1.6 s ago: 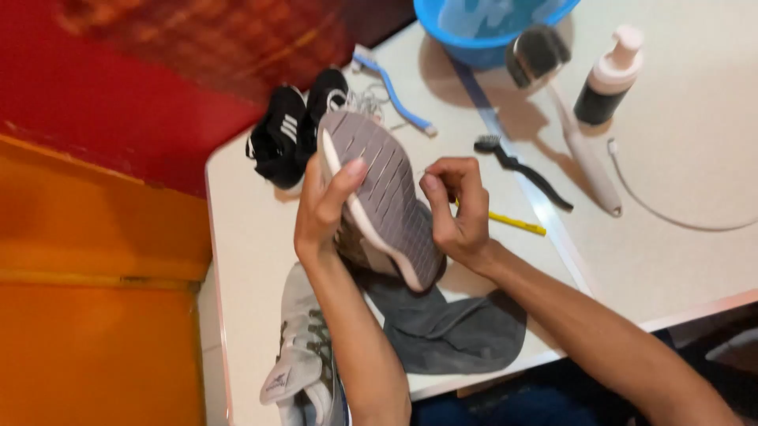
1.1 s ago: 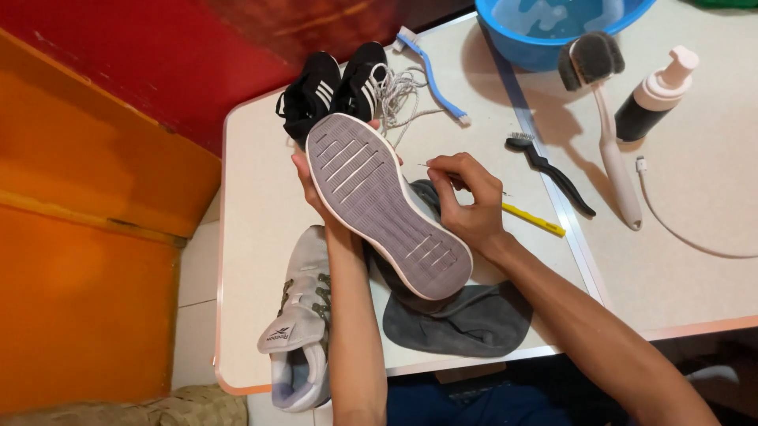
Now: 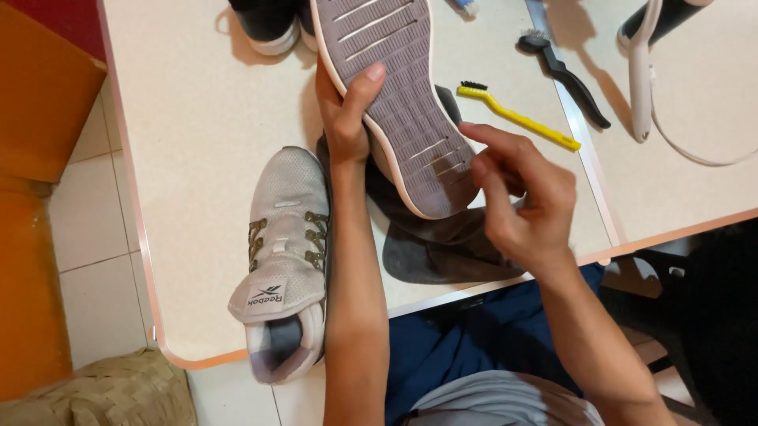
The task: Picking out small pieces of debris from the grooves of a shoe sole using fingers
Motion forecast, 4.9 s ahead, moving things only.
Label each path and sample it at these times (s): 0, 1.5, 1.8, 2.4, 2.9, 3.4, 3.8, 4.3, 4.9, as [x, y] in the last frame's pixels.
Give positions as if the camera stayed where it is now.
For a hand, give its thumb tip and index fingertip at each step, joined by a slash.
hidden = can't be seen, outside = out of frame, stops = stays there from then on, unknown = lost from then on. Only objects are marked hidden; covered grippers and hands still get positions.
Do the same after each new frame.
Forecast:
grey sneaker with purple-grey grooved sole: [397, 95] [419, 110] [424, 110] [430, 117] [432, 119] [440, 122] [439, 124] [443, 122] [439, 132]
thin metal pick needle: [462, 163] [481, 158] [496, 155] [491, 165] [491, 174] [497, 178] [501, 174] [495, 181] [496, 184]
left hand: [374, 69]/[363, 26] [413, 117]/[350, 50] [416, 121]/[357, 56] [434, 134]/[367, 59] [435, 145]/[369, 70] [449, 154]/[387, 75] [449, 155]/[383, 75] [451, 157]/[388, 75] [446, 157]/[395, 88]
right hand: [481, 160]/[467, 131] [495, 174]/[486, 176] [511, 168]/[502, 168] [503, 179]/[497, 190] [495, 188]/[495, 195] [506, 189]/[504, 198] [510, 184]/[507, 193] [505, 194]/[504, 201] [503, 193]/[501, 208]

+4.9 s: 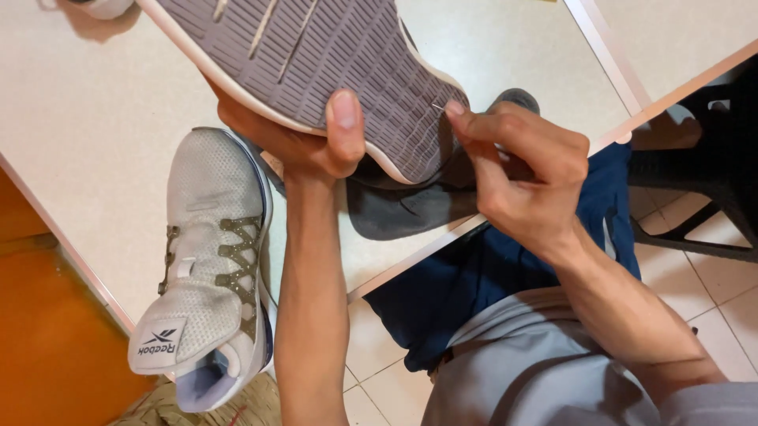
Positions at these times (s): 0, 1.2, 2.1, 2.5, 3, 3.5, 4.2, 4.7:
grey sneaker with purple-grey grooved sole: [326, 62] [326, 66] [322, 49] [306, 48] [309, 48] [316, 51] [293, 27] [292, 26]
thin metal pick needle: [441, 108] [413, 141] [448, 87] [454, 119] [447, 101] [444, 111] [446, 106] [439, 121]
left hand: [349, 97]/[229, 13] [342, 85]/[211, 7] [334, 86]/[215, 9] [311, 83]/[206, 11] [317, 83]/[210, 15] [328, 88]/[232, 19] [322, 94]/[227, 23] [323, 103]/[222, 27]
right hand: [454, 118]/[456, 140] [451, 145]/[427, 155] [469, 96]/[472, 124] [462, 130]/[460, 116] [464, 111]/[467, 132] [458, 124]/[466, 141] [473, 126]/[452, 109] [460, 135]/[457, 148]

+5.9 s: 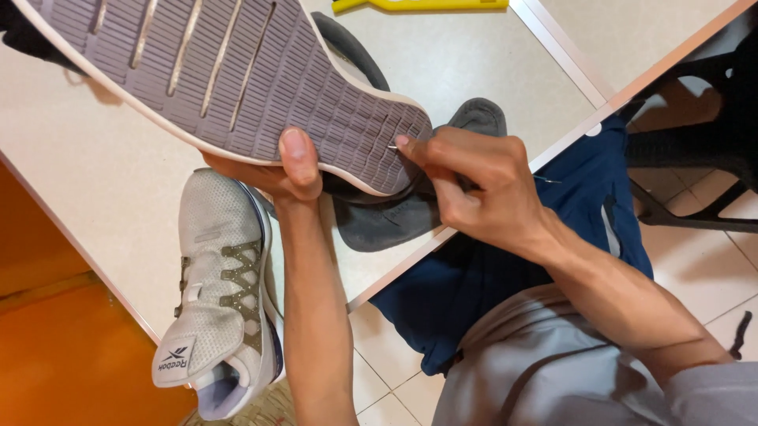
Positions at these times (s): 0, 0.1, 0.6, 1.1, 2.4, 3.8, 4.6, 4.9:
thin metal pick needle: [394, 147] [401, 130] [400, 131] [396, 137] [383, 162] [389, 123] [387, 124] [387, 136]
left hand: [295, 134]/[192, 90] [294, 138]/[191, 93] [299, 132]/[203, 83] [299, 133]/[200, 86] [291, 135]/[199, 108] [301, 136]/[199, 87] [305, 135]/[200, 88] [305, 147]/[215, 105]
right hand: [414, 149]/[433, 178] [418, 135]/[436, 166] [413, 139]/[430, 167] [429, 147]/[407, 147] [399, 175]/[400, 185] [416, 128]/[404, 140] [420, 130]/[405, 144] [406, 142]/[406, 155]

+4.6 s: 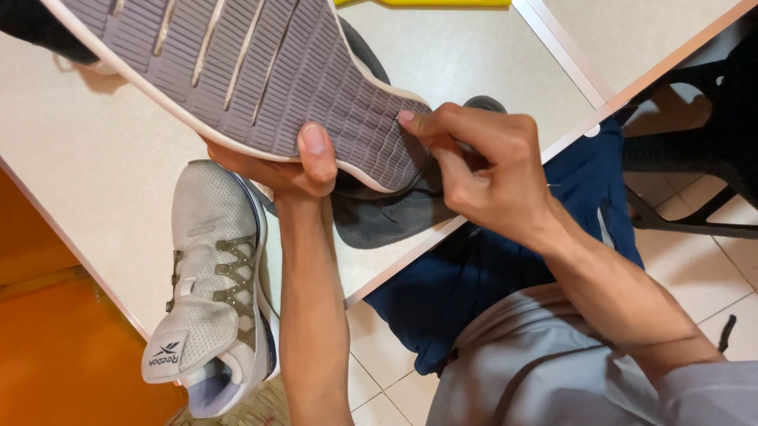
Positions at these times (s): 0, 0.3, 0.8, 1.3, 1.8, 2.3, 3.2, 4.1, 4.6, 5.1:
grey sneaker with purple-grey grooved sole: [272, 73] [275, 78] [254, 68] [252, 72] [256, 67] [248, 58] [254, 67] [257, 64] [267, 61] [265, 64]
thin metal pick needle: [398, 118] [397, 131] [441, 126] [427, 131] [414, 150] [402, 174] [418, 121] [417, 123] [419, 133] [405, 156]
left hand: [314, 127]/[207, 74] [313, 139]/[221, 93] [295, 128]/[206, 75] [291, 131]/[193, 85] [286, 119]/[194, 70] [263, 105]/[167, 65] [281, 112]/[174, 74] [289, 114]/[176, 70] [301, 114]/[182, 69] [297, 118]/[178, 76]
right hand: [430, 126]/[415, 139] [415, 138]/[415, 151] [466, 134]/[458, 141] [450, 139]/[442, 155] [439, 157]/[432, 170] [424, 178]/[417, 187] [439, 134]/[433, 143] [436, 138]/[428, 141] [444, 143]/[438, 160] [429, 164]/[426, 179]

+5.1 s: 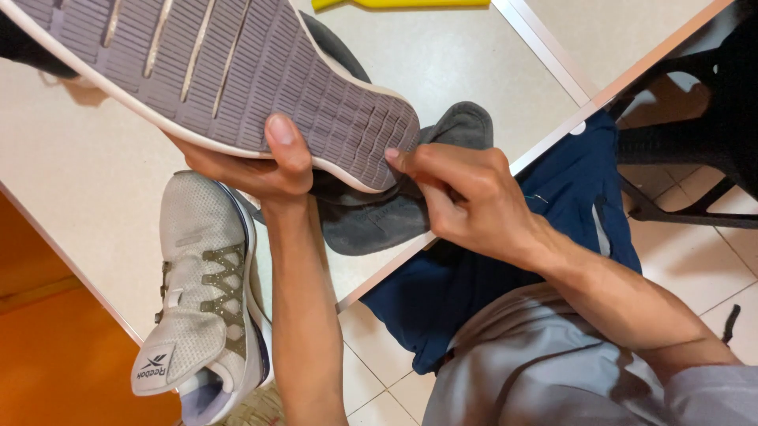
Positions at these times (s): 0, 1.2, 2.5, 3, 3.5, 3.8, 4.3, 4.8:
grey sneaker with purple-grey grooved sole: [242, 71] [232, 61] [249, 81] [247, 78] [257, 78] [263, 87] [260, 87] [255, 87]
thin metal pick needle: [386, 156] [419, 72] [410, 96] [408, 97] [399, 91] [421, 90] [412, 128] [405, 110]
left hand: [276, 122]/[157, 87] [345, 135]/[211, 114] [340, 144]/[200, 131] [346, 149]/[210, 132] [338, 141]/[193, 107] [337, 136]/[213, 95] [338, 138]/[201, 105] [336, 131]/[200, 93]
right hand: [411, 163]/[409, 178] [457, 90]/[426, 80] [440, 111]/[412, 96] [432, 109]/[404, 94] [418, 106]/[389, 90] [438, 94]/[406, 77] [443, 122]/[409, 129] [425, 111]/[406, 117]

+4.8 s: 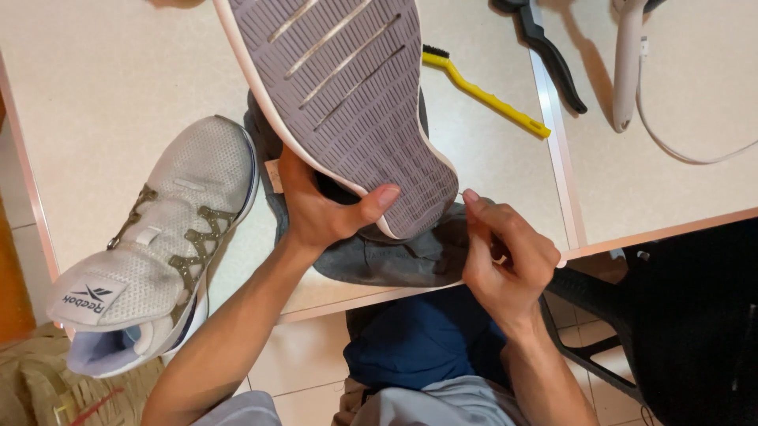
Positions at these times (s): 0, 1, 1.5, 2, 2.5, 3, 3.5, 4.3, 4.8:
thin metal pick needle: [462, 195] [453, 187] [450, 190] [424, 213] [433, 207] [452, 192] [437, 193] [441, 188] [446, 179]
left hand: [393, 176]/[302, 84] [397, 191]/[316, 106] [401, 190]/[317, 106] [401, 187]/[315, 96] [403, 188]/[322, 105] [394, 188]/[313, 107] [399, 194]/[319, 111] [393, 187]/[316, 104] [395, 188]/[316, 103]
right hand: [476, 204]/[461, 202] [469, 197]/[453, 202] [462, 198]/[447, 208] [449, 224]/[426, 223] [442, 211]/[437, 211] [465, 200]/[456, 208] [447, 200]/[438, 210] [456, 196]/[448, 195] [463, 187]/[448, 191]

